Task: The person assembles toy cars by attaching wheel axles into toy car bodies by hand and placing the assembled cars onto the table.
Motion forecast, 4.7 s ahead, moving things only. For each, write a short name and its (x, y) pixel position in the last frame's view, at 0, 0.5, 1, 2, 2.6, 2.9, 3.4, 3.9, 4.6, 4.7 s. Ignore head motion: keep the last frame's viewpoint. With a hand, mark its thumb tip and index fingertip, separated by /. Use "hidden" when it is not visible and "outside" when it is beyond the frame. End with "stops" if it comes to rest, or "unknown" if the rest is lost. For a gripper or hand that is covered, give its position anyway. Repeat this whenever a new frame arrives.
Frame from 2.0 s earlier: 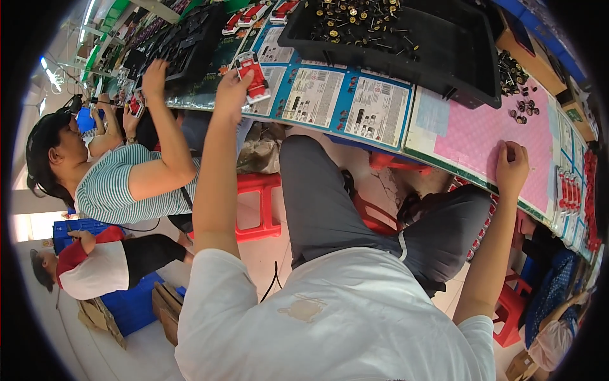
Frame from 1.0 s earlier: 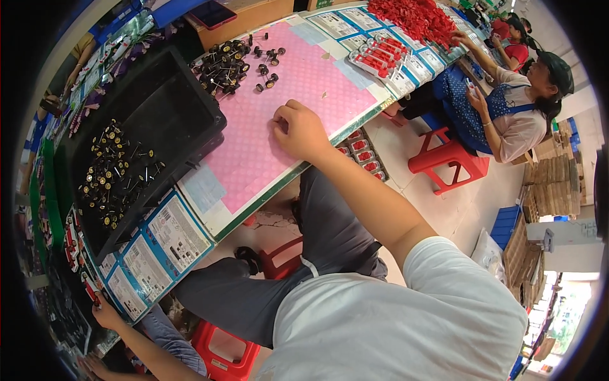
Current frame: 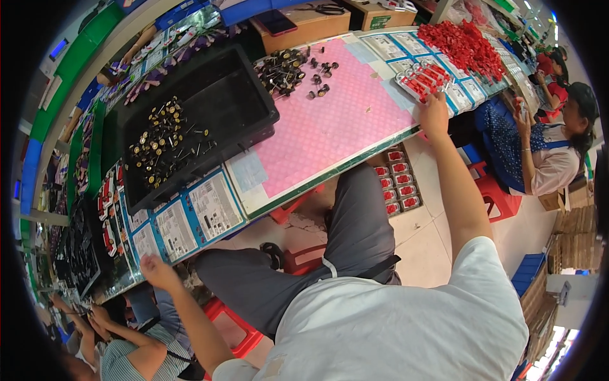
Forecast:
red and white toy car: (412, 88) (266, 225) (275, 234) (271, 239) (271, 241) (270, 246) (268, 250) (268, 255) (255, 251) (252, 249)
black wheel axle: hidden hidden (331, 83) (340, 109) (304, 197) (299, 229) (284, 250) (289, 249) (271, 247) (267, 244)
left hand: (152, 256)/(146, 255) (276, 218)/(277, 209) (284, 233)/(285, 221) (274, 239)/(276, 225) (272, 242)/(274, 224) (273, 247)/(274, 227) (273, 254)/(271, 233) (287, 263)/(274, 234) (270, 259)/(261, 235) (266, 256)/(257, 234)
right hand: (426, 103)/(427, 99) (318, 169)/(317, 161) (329, 87)/(333, 81) (336, 115)/(338, 106) (304, 220)/(300, 191) (301, 252)/(297, 214) (296, 263)/(284, 227) (300, 265)/(291, 245) (280, 178)/(278, 163) (251, 128)/(246, 119)

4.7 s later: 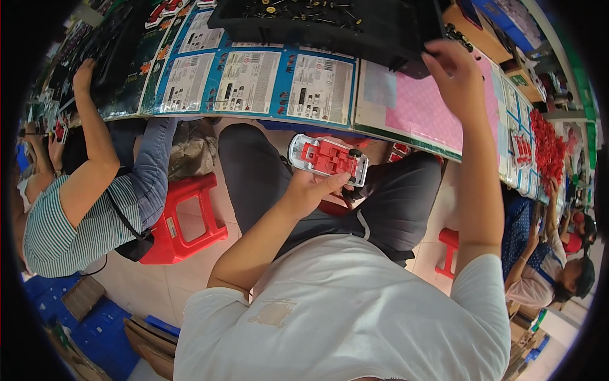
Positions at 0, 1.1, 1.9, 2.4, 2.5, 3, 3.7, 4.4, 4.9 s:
red and white toy car: (328, 159) (355, 171) (348, 200) (307, 162) (275, 140) (165, 60) (173, 29) (165, 16) (158, 14)
black wheel axle: (353, 167) hidden (371, 198) (321, 166) (284, 146) hidden hidden hidden hidden
black and gold wheel axle: hidden (341, 163) (329, 183) (280, 136) (249, 114) hidden hidden hidden hidden
left hand: (346, 177)/(345, 149) (366, 199)/(368, 176) (360, 211)/(361, 183) (304, 165)/(303, 139) (262, 138)/(266, 124) (159, 56)/(166, 58) (179, 37)/(154, 47) (189, 21)/(172, 26) (191, 65)/(175, 58)
right hand: (425, 61)/(427, 50) (342, 182)/(352, 144) (348, 207)/(352, 176) (438, 110)/(441, 113) (435, 112)/(438, 114) (431, 115)/(435, 119) (431, 116)/(435, 118) (432, 121)/(435, 121) (499, 145)/(509, 143)

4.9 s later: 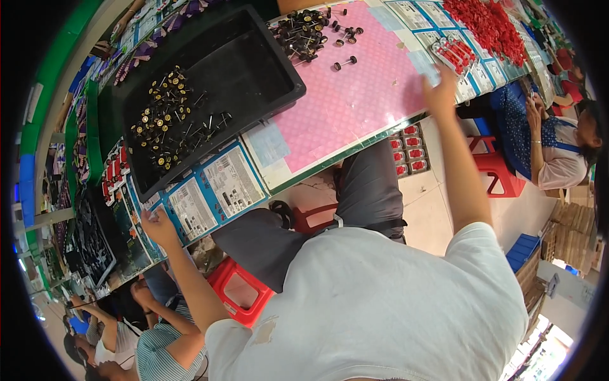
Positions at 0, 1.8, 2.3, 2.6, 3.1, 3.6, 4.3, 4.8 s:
red and white toy car: (448, 58) (289, 181) (278, 189) (272, 197) (273, 190) (283, 194) (223, 230) (144, 223)
black wheel axle: (344, 63) (307, 191) (290, 193) (282, 201) (286, 193) (267, 208) (244, 227) hidden
black and gold wheel axle: hidden hidden hidden (234, 101) (285, 98) (263, 206) (213, 214) hidden
left hand: (157, 208)/(144, 210) (303, 191)/(298, 175) (285, 197)/(283, 181) (278, 203)/(276, 191) (284, 198)/(279, 180) (311, 205)/(302, 189) (229, 223)/(224, 209) (144, 213)/(145, 212)
right hand: (425, 77)/(434, 66) (318, 201)/(306, 171) (249, 97)/(239, 84) (238, 107)/(234, 98) (287, 109)/(283, 88) (274, 214)/(262, 188) (345, 102)/(347, 99) (342, 107)/(344, 105)

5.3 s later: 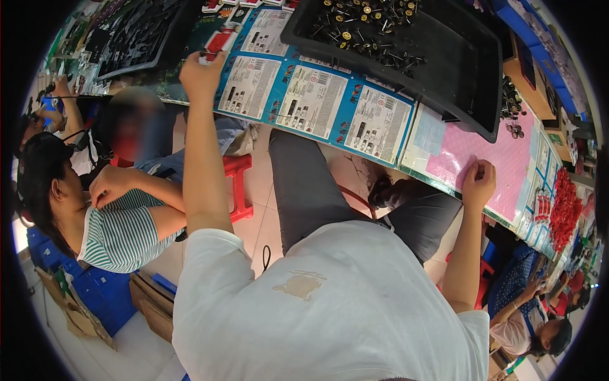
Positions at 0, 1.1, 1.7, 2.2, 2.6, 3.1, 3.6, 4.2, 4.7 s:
red and white toy car: (218, 44) (203, 32) stops
red and white toy car: (540, 208) (540, 208) (523, 201) (435, 175) (412, 177) (433, 182) (417, 182) (415, 180) (396, 161)
black wheel axle: hidden (515, 134) (515, 134) (515, 134) (513, 136) (447, 191) (428, 189) (426, 186) (411, 168)
left hand: (223, 53)/(199, 57) (235, 89)/(219, 85) (414, 170)/(414, 158) (435, 176)/(436, 164) (415, 180)/(414, 168) (437, 190)/(436, 171) (426, 192)/(422, 173) (427, 192)/(424, 171) (405, 167)/(404, 157)
right hand: (477, 164)/(478, 165) (526, 199)/(537, 202) (514, 207)/(516, 208) (507, 139)/(520, 137) (506, 135)/(518, 135) (438, 205)/(456, 178) (421, 207)/(439, 179) (421, 203)/(426, 194) (459, 89)/(461, 78)

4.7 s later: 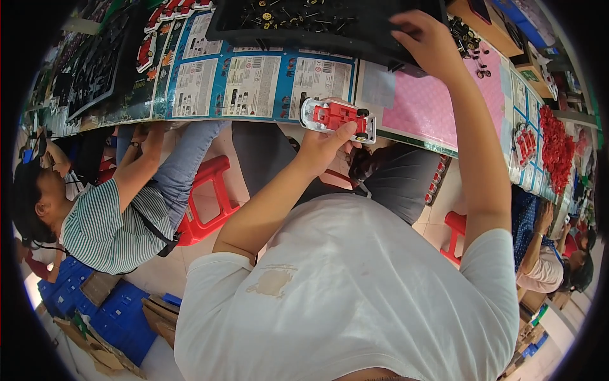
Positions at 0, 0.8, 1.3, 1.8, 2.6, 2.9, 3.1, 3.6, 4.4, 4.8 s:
red and white toy car: (338, 119) (334, 123) (357, 134) (347, 147) (333, 146) (274, 117) (218, 94) (165, 67) (148, 54) (146, 54)
black wheel axle: (362, 125) (360, 128) (364, 141) (368, 155) (357, 155) (287, 132) hidden hidden hidden hidden
black and gold wheel axle: hidden (376, 26) (343, 128) (329, 131) (313, 130) (260, 96) hidden hidden hidden hidden
left hand: (353, 125)/(353, 115) (360, 137)/(352, 116) (373, 162)/(372, 131) (366, 161)/(358, 129) (347, 156)/(350, 139) (268, 111)/(270, 103) (210, 86)/(219, 87) (170, 64)/(162, 75) (156, 62)/(134, 66) (205, 92)/(194, 86)
right hand: (396, 34)/(396, 22) (375, 41)/(383, 35) (352, 149)/(357, 119) (378, 140)/(389, 105) (382, 142)/(399, 132) (437, 105)/(440, 111) (429, 104)/(435, 110) (426, 103)/(433, 108) (421, 104)/(427, 107) (508, 147)/(525, 145)

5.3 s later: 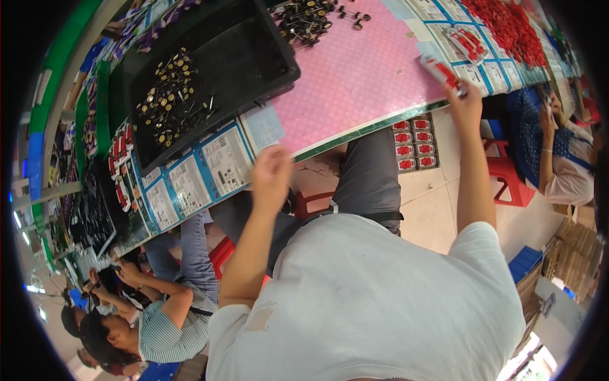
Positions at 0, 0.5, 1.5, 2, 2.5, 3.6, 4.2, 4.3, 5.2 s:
red and white toy car: (443, 74) (284, 158) (270, 173) (253, 174) (250, 177) (261, 184) (201, 193) (182, 195) (126, 196)
black wheel axle: hidden (365, 23) (292, 170) (271, 166) (267, 170) hidden (215, 189) (193, 194) hidden
black and gold wheel axle: hidden hidden hidden hidden (232, 113) (247, 191) (187, 194) (167, 194) hidden
left hand: (290, 157)/(286, 149) (296, 162)/(289, 142) (286, 183)/(279, 161) (264, 180)/(261, 164) (263, 182)/(262, 169) (289, 195)/(280, 175) (196, 197)/(198, 185) (174, 197)/(176, 190) (133, 196)/(125, 206)
right hand: (446, 86)/(459, 81) (364, 32)/(379, 12) (305, 183)/(292, 157) (221, 88)/(214, 79) (234, 120)/(219, 106) (258, 208)/(238, 174) (348, 81)/(353, 78) (340, 83)/(345, 79) (341, 86)/(343, 82)

